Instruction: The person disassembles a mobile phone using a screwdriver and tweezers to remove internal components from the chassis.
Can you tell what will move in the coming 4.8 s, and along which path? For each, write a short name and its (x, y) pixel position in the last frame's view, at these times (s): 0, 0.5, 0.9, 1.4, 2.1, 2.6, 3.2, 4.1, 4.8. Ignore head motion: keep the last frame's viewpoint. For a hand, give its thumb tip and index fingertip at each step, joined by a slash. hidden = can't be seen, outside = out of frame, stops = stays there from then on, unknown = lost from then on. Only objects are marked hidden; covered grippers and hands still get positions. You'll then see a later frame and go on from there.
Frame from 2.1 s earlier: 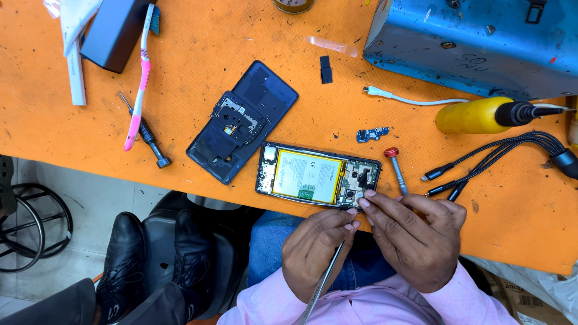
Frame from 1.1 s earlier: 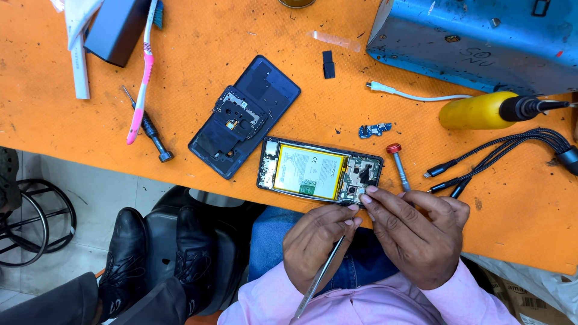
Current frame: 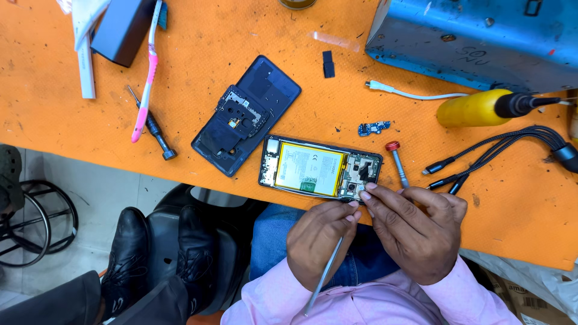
metal tweezers: (329, 263) (321, 256) (322, 253) (307, 253) (304, 251) (288, 257) (229, 235) (230, 230) (219, 203)
left hand: (357, 216)/(351, 217) (352, 215)/(342, 216) (351, 215)/(341, 217) (340, 214)/(324, 217) (336, 213)/(322, 215) (320, 215)/(302, 219) (267, 198)/(251, 199) (269, 198)/(254, 198) (265, 192)/(256, 185)
right hand: (373, 213)/(368, 193) (373, 211)/(368, 193) (373, 210)/(368, 192) (371, 211)/(368, 193) (368, 213)/(355, 196) (368, 213)/(358, 197) stops

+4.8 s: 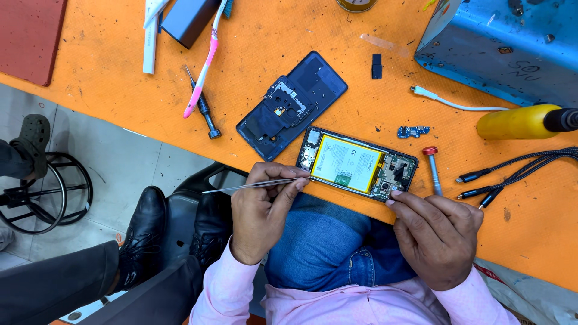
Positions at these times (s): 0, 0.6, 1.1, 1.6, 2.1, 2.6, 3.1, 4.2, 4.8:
metal tweezers: (256, 185) (256, 185) (268, 187) (292, 196) (269, 192) (280, 191) (275, 196) (303, 206) (315, 209)
left hand: (300, 181)/(292, 173) (300, 182)/(294, 175) (309, 183)/(303, 176) (334, 194)/(331, 184) (315, 185)/(309, 177) (325, 187)/(318, 177) (322, 187)/(314, 180) (348, 196)/(337, 188) (359, 198)/(349, 190)

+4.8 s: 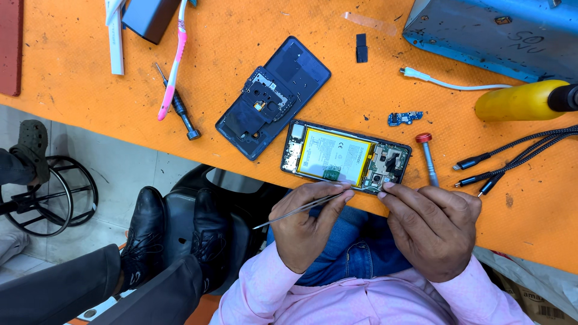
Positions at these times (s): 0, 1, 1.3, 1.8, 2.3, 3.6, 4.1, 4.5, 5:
metal tweezers: (303, 209) (313, 209) (315, 210) (316, 207) (316, 206) (314, 216) (315, 219) (313, 219) (317, 223)
left hand: (348, 194)/(336, 186) (357, 197)/(343, 190) (360, 198)/(345, 190) (359, 198)/(345, 190) (359, 199)/(346, 191) (364, 203)/(350, 192) (363, 201)/(351, 194) (362, 203)/(350, 195) (359, 209)/(346, 196)
right hand: (393, 208)/(386, 193) (393, 206)/(383, 190) (392, 205)/(379, 188) (392, 209)/(373, 187) (391, 207)/(377, 191) (392, 207)/(385, 197) (389, 206)/(401, 205) (389, 207)/(396, 200) (390, 206)/(390, 195)

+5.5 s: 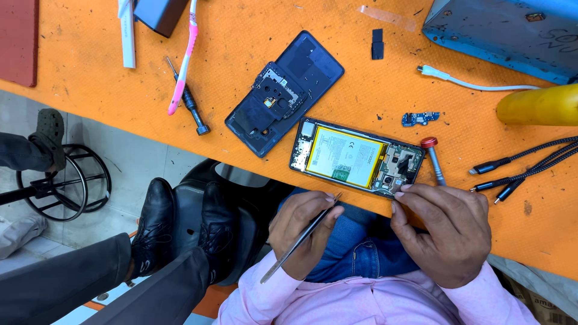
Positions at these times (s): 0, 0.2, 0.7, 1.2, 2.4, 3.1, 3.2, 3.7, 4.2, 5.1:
metal tweezers: (302, 238) (301, 240) (265, 224) (265, 218) (363, 252) (316, 233) (306, 230) (288, 243) (329, 236) (321, 221)
left hand: (342, 209)/(327, 201) (348, 211)/(328, 203) (302, 187)/(289, 184) (302, 181)/(289, 181) (378, 217)/(375, 212) (321, 197)/(321, 193) (313, 191)/(310, 190) (320, 206)/(303, 202) (367, 216)/(354, 201) (365, 211)/(356, 193)

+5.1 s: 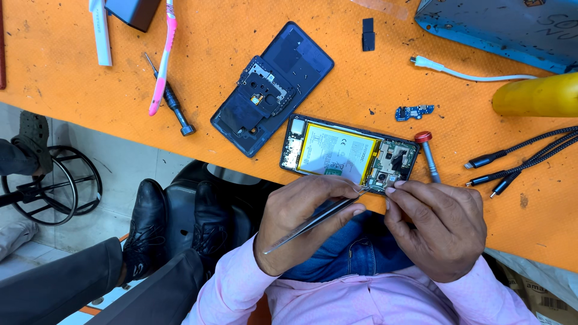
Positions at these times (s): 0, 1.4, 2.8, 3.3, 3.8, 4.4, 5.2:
metal tweezers: (315, 221) (323, 194) (279, 227) (317, 235) (330, 250) (332, 255) (319, 243)
left hand: (361, 211)/(352, 192) (361, 202)/(350, 184) (323, 209)/(305, 200) (361, 208)/(345, 201) (365, 211)/(357, 208) (363, 211)/(352, 210) (354, 202)/(339, 201)
right hand: (390, 197)/(394, 189) (391, 205)/(388, 191) (389, 212)/(385, 195) stops

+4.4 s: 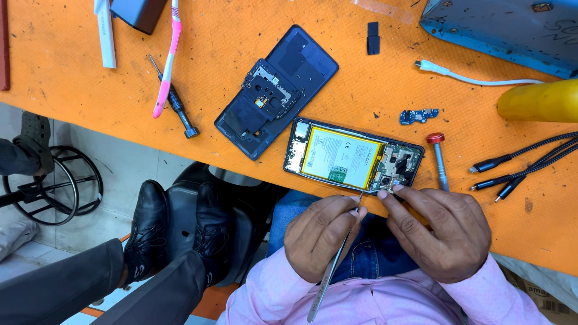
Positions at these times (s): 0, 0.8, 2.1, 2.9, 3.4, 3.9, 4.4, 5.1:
metal tweezers: (335, 257) (322, 245) (267, 215) (255, 215) (264, 217) (263, 220) (262, 226) (260, 226)
left hand: (365, 214)/(354, 213) (356, 205)/(342, 204) (310, 188)/(292, 188) (296, 188)/(279, 188) stops

